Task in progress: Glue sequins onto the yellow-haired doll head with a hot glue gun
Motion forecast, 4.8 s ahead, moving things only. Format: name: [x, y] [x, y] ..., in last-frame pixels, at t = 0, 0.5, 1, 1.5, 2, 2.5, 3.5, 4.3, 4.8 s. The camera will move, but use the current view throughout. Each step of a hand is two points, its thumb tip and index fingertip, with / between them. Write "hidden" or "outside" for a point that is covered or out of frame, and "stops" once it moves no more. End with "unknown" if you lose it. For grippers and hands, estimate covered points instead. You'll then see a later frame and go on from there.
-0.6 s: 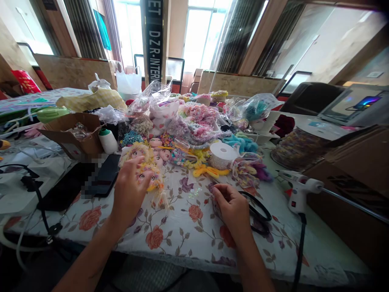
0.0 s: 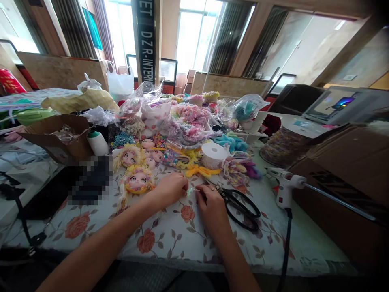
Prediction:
small iridescent sequin: [189, 191] [189, 192] [183, 191] [183, 192] [186, 195] [188, 194] [186, 195] [176, 183] [177, 183]
left hand: [183, 192]/[186, 193] [182, 192]/[185, 192] [188, 194]/[181, 186] [188, 193]/[181, 192] [188, 197]/[184, 196] [186, 196]/[186, 197] [187, 198]/[185, 201] [178, 178]/[176, 183] [180, 181]/[176, 185]
right hand: [200, 191]/[194, 189] [199, 191]/[193, 190] [186, 195]/[180, 191] [186, 199]/[182, 192] [187, 196]/[187, 199] [188, 195]/[187, 198] [186, 195]/[187, 203] [274, 199]/[292, 201] [270, 191]/[289, 199]

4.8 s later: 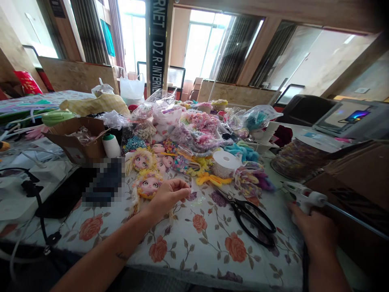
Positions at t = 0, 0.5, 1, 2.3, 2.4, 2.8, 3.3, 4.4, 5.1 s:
white hot glue gun: [305, 199] [276, 221] [235, 218] [226, 225] stops
right hand: [284, 206]/[307, 216] [246, 216]/[243, 224] [213, 224]/[211, 220] [208, 227]/[200, 238] [207, 228]/[203, 248] [204, 229]/[206, 256] [204, 228]/[204, 255] [204, 229]/[206, 256] [205, 227]/[200, 231]

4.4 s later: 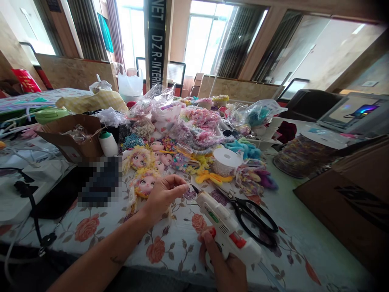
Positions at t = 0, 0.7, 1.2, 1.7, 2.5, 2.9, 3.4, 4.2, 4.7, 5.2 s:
white hot glue gun: [226, 232] [224, 228] [308, 215] [314, 202] stops
small iridescent sequin: [190, 188] [189, 186] [193, 191] [193, 192] [199, 197] [203, 201] [216, 203] [206, 203] stops
left hand: [192, 185]/[188, 188] [190, 183]/[187, 187] [193, 189]/[190, 192] [194, 189]/[191, 193] [198, 196]/[197, 197] [200, 200]/[198, 201] [194, 202]/[198, 207] [199, 202]/[196, 202] [197, 195]/[196, 194] [196, 193]/[195, 193]
right hand: [203, 230]/[205, 258] [204, 228]/[199, 231] [282, 212]/[278, 221] [298, 208]/[304, 215] [201, 199]/[201, 199] [211, 197]/[211, 200] [220, 204]/[223, 204] [212, 204]/[212, 207] stops

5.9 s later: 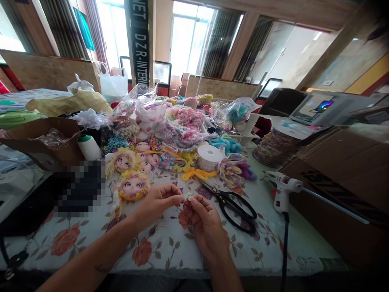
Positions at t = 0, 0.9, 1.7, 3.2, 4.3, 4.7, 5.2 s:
small iridescent sequin: [188, 198] [185, 197] [186, 195] [185, 194] [185, 193] [185, 193] [171, 182]
left hand: [185, 195]/[183, 199] [187, 196]/[185, 199] [187, 193]/[185, 199] [184, 191]/[183, 197] [184, 189]/[184, 195] [185, 191]/[183, 196] [170, 178]/[169, 183]
right hand: [192, 198]/[192, 199] [188, 197]/[188, 199] [188, 195]/[188, 198] [186, 195]/[187, 195] [188, 193]/[189, 193] [190, 193]/[189, 192] [212, 210]/[214, 222]

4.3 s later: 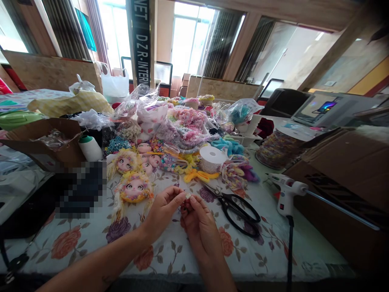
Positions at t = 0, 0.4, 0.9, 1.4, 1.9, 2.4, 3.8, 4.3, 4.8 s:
white hot glue gun: [287, 190] [287, 190] [287, 190] [287, 190] [291, 192] [226, 222] [205, 222] stops
small iridescent sequin: [188, 195] [188, 196] [173, 184] [162, 174] [167, 178] [168, 179] [172, 182] stops
left hand: [186, 192]/[186, 197] [187, 194]/[185, 199] [172, 181]/[171, 185] [162, 172]/[162, 177] [168, 177]/[167, 180] [168, 177]/[167, 182] [169, 181]/[170, 187] stops
right hand: [191, 196]/[192, 196] [192, 196]/[192, 195] [216, 214]/[217, 226] [289, 211]/[304, 211] [276, 198]/[295, 210] [207, 227]/[203, 228] [186, 227]/[184, 239] [186, 228]/[185, 240] [185, 228]/[183, 238]

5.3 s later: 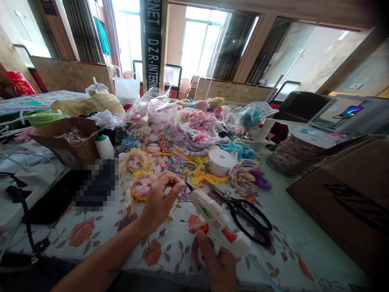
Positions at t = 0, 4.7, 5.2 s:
white hot glue gun: [217, 225] [299, 191] [298, 194]
small iridescent sequin: [183, 183] [186, 194] [188, 188]
left hand: [179, 181]/[180, 187] [181, 193]/[183, 197] [190, 187]/[185, 190]
right hand: [195, 228]/[190, 234] [291, 190]/[291, 205] [284, 207]/[287, 212]

